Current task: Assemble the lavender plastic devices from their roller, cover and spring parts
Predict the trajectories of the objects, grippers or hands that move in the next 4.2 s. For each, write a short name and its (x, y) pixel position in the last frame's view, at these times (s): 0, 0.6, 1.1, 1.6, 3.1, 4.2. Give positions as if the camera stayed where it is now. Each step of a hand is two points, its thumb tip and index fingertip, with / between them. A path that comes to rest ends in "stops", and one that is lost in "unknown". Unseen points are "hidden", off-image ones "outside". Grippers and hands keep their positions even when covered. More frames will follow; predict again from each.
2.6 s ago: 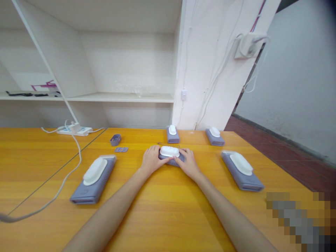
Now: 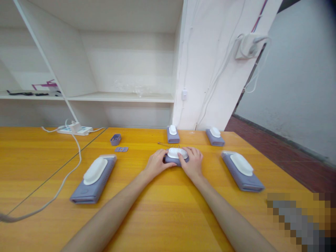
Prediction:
left hand: (175, 165)/(170, 154) (172, 158)/(170, 153) (161, 149)/(162, 148) (160, 151)/(161, 143) (161, 151)/(166, 143) (161, 147)/(163, 147)
right hand: (180, 154)/(182, 149) (181, 156)/(179, 149) (184, 157)/(180, 149) (182, 155)/(183, 156) (179, 156)/(179, 159) (179, 156)/(178, 159)

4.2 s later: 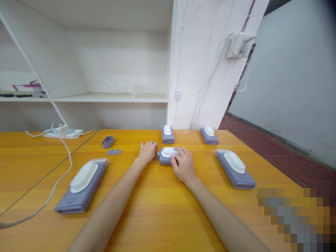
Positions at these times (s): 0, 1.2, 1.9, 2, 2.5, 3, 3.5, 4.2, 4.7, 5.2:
lavender device with white roller: (170, 155) (171, 150) (169, 146) stops
metal wire spring: (165, 145) (168, 149) (164, 148) (164, 147) (168, 145) (166, 145) (176, 144) (181, 142) (184, 152) (184, 147)
small flat lavender slotted cover: (114, 152) (114, 152) (118, 152) (119, 154) (145, 161) (154, 163) (164, 165) stops
left hand: (155, 148)/(157, 148) (166, 145)/(166, 145) (138, 150)/(133, 149) (141, 151)/(137, 151) (161, 167)/(161, 168) (164, 169)/(168, 165) (160, 167)/(165, 163) (169, 169)/(161, 165) (167, 168)/(161, 163) (167, 168)/(165, 163)

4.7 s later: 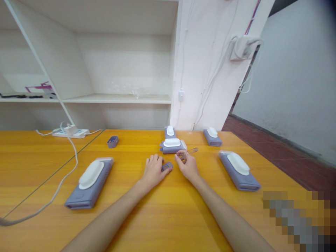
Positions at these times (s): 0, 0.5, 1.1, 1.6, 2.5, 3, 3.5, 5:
metal wire spring: (187, 153) (187, 148) (190, 150) (187, 155) (186, 158) (185, 157) (185, 162) (179, 165)
small flat lavender slotted cover: (166, 167) (167, 165) (166, 159) (163, 157) (165, 160) (164, 160) (163, 159) (166, 158)
left hand: (171, 168)/(164, 163) (170, 168)/(169, 163) (169, 161)/(169, 161) (166, 156)/(164, 161) (168, 158)/(165, 154) (166, 156)/(164, 152) (165, 155)/(160, 152) (167, 158)/(165, 156)
right hand: (176, 156)/(177, 155) (177, 154)/(178, 157) (176, 155)/(177, 157) (174, 158)/(175, 155) (172, 157)/(173, 156) (172, 157)/(172, 156) (171, 159)/(172, 154) (171, 162)/(169, 156)

